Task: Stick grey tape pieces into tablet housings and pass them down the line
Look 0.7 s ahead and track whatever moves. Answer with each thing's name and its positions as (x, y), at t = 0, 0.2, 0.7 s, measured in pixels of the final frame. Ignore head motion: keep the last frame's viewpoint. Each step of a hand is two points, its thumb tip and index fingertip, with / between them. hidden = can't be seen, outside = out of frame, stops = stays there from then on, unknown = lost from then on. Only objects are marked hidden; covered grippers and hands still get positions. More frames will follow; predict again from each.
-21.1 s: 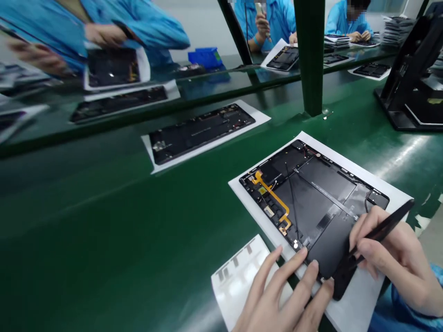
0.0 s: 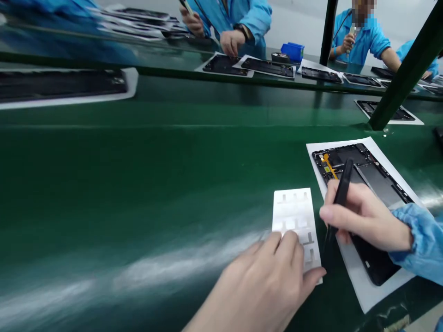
black tweezers: (339, 201) (340, 218) (335, 223)
left hand: (307, 260)/(301, 258) (299, 243)/(321, 209) (305, 265)/(315, 213)
right hand: (310, 216)/(332, 218) (317, 236)/(330, 246) (318, 234)/(330, 246)

